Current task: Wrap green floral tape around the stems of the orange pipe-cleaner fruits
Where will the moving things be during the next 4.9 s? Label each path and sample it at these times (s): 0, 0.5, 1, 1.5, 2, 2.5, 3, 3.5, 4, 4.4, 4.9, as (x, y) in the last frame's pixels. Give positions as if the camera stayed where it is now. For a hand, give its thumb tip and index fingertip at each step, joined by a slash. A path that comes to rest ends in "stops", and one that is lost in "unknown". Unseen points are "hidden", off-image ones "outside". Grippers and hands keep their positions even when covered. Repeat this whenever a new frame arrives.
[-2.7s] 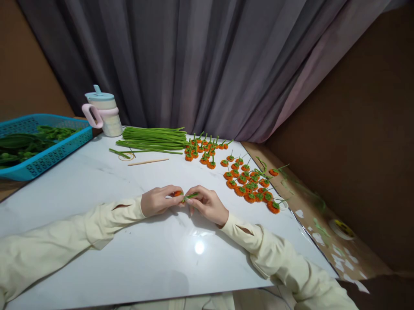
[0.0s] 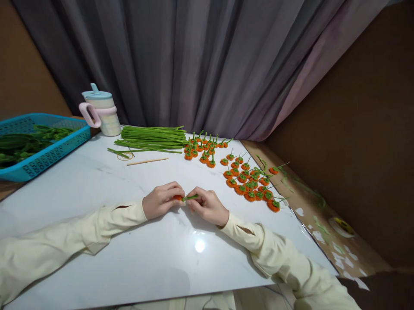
right hand: (187, 201)/(188, 202) (193, 204)/(185, 202) (193, 207)/(187, 203) (191, 208)/(187, 204) (192, 209)/(184, 205) (188, 201)/(186, 202) (185, 206)/(186, 203) (186, 199)/(187, 201) (187, 197)/(186, 198) (188, 196)/(187, 193) (187, 198)/(187, 186)

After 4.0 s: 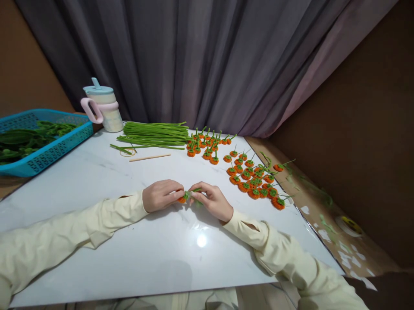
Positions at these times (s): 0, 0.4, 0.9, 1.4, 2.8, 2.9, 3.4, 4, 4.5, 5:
right hand: (190, 193)/(189, 194) (191, 192)/(190, 190) (190, 195)/(190, 182) (191, 194)/(191, 195) (189, 195)/(189, 195) (189, 196)/(189, 195) (189, 196)/(189, 195) (191, 197)/(188, 197) stops

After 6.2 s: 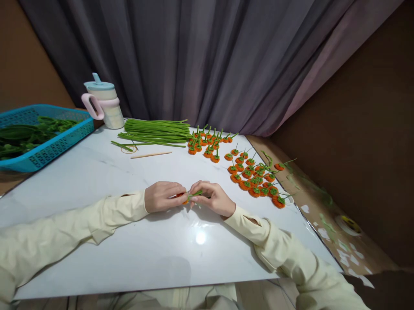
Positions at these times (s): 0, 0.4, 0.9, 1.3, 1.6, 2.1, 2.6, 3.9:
orange pipe-cleaner fruit with green stem: (185, 198) (185, 199) (186, 198) (185, 198) (185, 195) (185, 191) (185, 189) (187, 197)
left hand: (183, 200)/(187, 199) (181, 198)/(189, 196) (180, 198)/(189, 195) (181, 197)/(190, 195) (183, 194)/(190, 194) (189, 196)/(189, 195) (190, 196)/(189, 194) (182, 193)/(190, 194)

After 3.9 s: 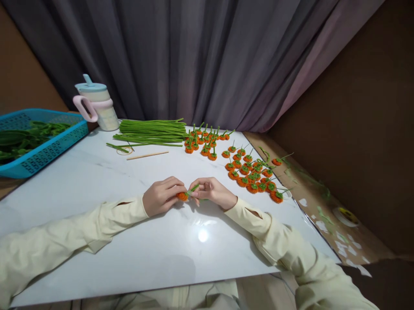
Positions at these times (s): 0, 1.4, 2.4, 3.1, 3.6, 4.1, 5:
right hand: (189, 195)/(190, 193) (188, 195)/(190, 195) (191, 198)/(189, 198) (186, 188)/(187, 197) (188, 196)/(187, 198) (187, 199)/(188, 198) (186, 199)/(188, 201)

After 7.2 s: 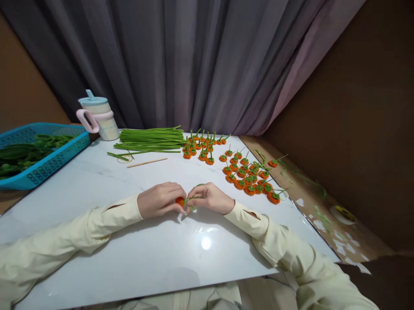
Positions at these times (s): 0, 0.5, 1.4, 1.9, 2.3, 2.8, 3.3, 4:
orange pipe-cleaner fruit with green stem: (181, 201) (183, 206) (178, 199) (181, 196) (180, 201) (179, 205) (180, 203) (175, 187)
green floral tape roll: (202, 190) (202, 190) (203, 191) hidden hidden hidden hidden (202, 204)
left hand: (186, 210)/(184, 203) (184, 208)/(185, 209) (182, 199)/(178, 203) (184, 201)/(188, 193) (183, 209)/(183, 204) (187, 200)/(181, 212) (184, 206)/(185, 206) (169, 187)/(174, 191)

